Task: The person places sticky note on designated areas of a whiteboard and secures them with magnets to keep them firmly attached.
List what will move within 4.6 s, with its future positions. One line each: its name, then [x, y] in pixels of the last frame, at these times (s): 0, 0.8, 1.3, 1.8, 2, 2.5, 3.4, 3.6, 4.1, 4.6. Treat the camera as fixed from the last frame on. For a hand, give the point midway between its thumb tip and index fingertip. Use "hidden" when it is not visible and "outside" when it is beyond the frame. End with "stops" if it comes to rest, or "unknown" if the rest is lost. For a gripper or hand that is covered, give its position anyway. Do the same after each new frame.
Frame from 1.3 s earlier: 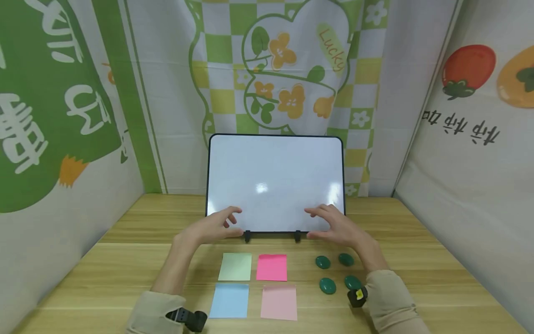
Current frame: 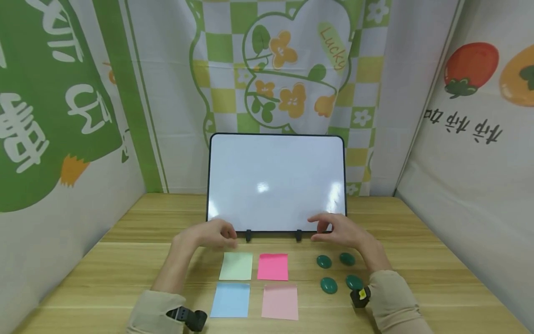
left hand: [230, 242] [228, 246] [225, 248] [223, 251] [222, 253] stops
right hand: [302, 229] [303, 233] [305, 232] [305, 238] [306, 239] [309, 241] [312, 250] [313, 252] [313, 257] [314, 259]

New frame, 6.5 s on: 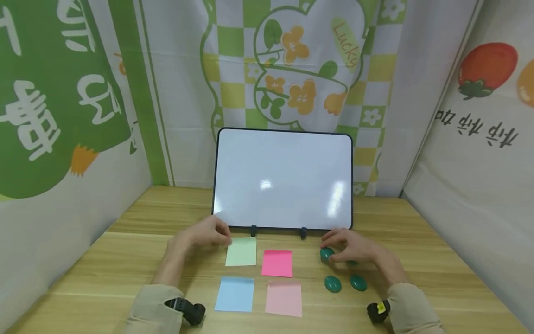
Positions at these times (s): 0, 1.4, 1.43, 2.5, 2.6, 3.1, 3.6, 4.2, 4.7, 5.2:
light green sticky note: [241, 251] [245, 239] [245, 239] [247, 217] [247, 217] [248, 211] [247, 204] [246, 198] [244, 196] [243, 193]
round dark green magnet: [327, 254] [315, 235] [314, 234] [291, 223] [290, 222] [284, 220] [279, 216] [270, 209] [259, 199] [258, 199]
left hand: [224, 240] [227, 228] [227, 227] [229, 208] [229, 208] [231, 202] [230, 196] [229, 189] [229, 187] [227, 183]
right hand: [316, 252] [304, 234] [304, 233] [282, 223] [280, 223] [275, 221] [271, 217] [262, 209] [251, 199] [250, 199]

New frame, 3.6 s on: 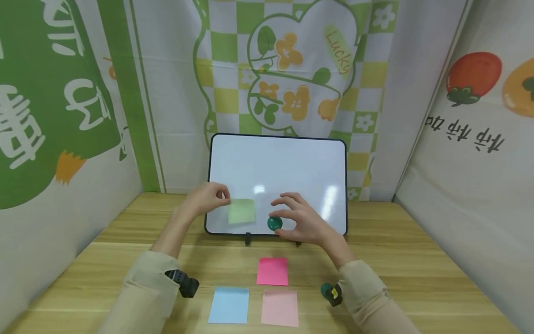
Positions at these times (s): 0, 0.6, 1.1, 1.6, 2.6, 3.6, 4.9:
light green sticky note: [241, 211] [240, 204] [238, 202] [237, 199] [234, 198] stops
round dark green magnet: [275, 223] [265, 216] [254, 205] [252, 205] [245, 198] [243, 189] [235, 186]
left hand: [224, 202] [223, 195] [222, 193] [221, 189] stops
right hand: [266, 223] [256, 215] [246, 206] [244, 205] [236, 198] [235, 189] [228, 185]

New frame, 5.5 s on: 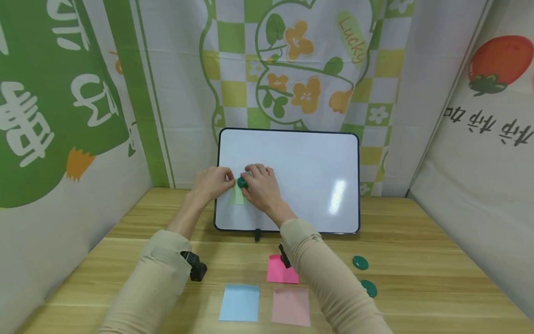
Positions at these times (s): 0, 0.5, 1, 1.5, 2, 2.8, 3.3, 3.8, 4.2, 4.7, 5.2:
left hand: [227, 182] [227, 181] [226, 182] [226, 181] [225, 179] [227, 182] [231, 185] [236, 191] [241, 197] [242, 206] [242, 212]
right hand: [236, 181] [235, 181] [237, 181] [239, 182] [240, 183] [245, 189] [250, 193] [257, 198] unknown

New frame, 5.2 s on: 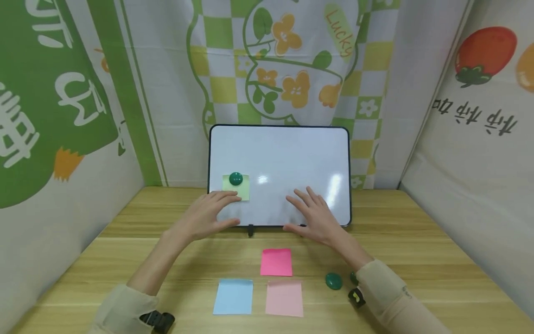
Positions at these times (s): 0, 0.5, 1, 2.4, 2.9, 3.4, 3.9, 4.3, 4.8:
left hand: [234, 208] [232, 215] [232, 225] [221, 252] [218, 261] [218, 263] [218, 270] [217, 275] [215, 277]
right hand: [279, 211] [288, 217] [298, 225] [311, 249] [315, 261] [318, 268] [320, 272] [319, 274] [323, 278]

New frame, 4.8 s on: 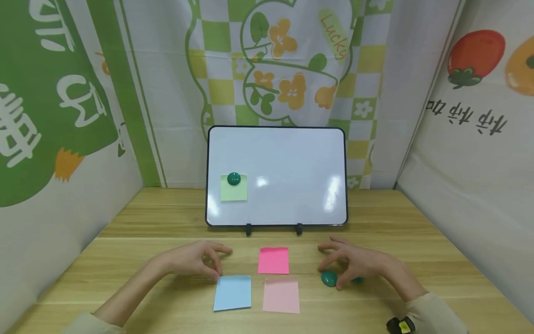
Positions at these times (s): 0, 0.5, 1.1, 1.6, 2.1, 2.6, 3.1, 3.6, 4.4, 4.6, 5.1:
light blue sticky note: [233, 292] [228, 295] [228, 292] [230, 287] [233, 280] [238, 269] [244, 261] [249, 253] [256, 236] [259, 233] [263, 223]
round dark green magnet: [330, 278] [329, 279] [328, 277] [327, 276] [326, 274] [323, 269] [320, 263] [317, 259] [309, 243] [307, 240] [304, 229]
left hand: [213, 274] [214, 277] [212, 275] [212, 270] [214, 262] [218, 253] [226, 244] [228, 239] [235, 225] [238, 221] [242, 212]
right hand: [319, 276] [319, 276] [318, 276] [317, 275] [315, 273] [313, 266] [311, 261] [308, 257] [300, 244] [298, 240] [295, 229]

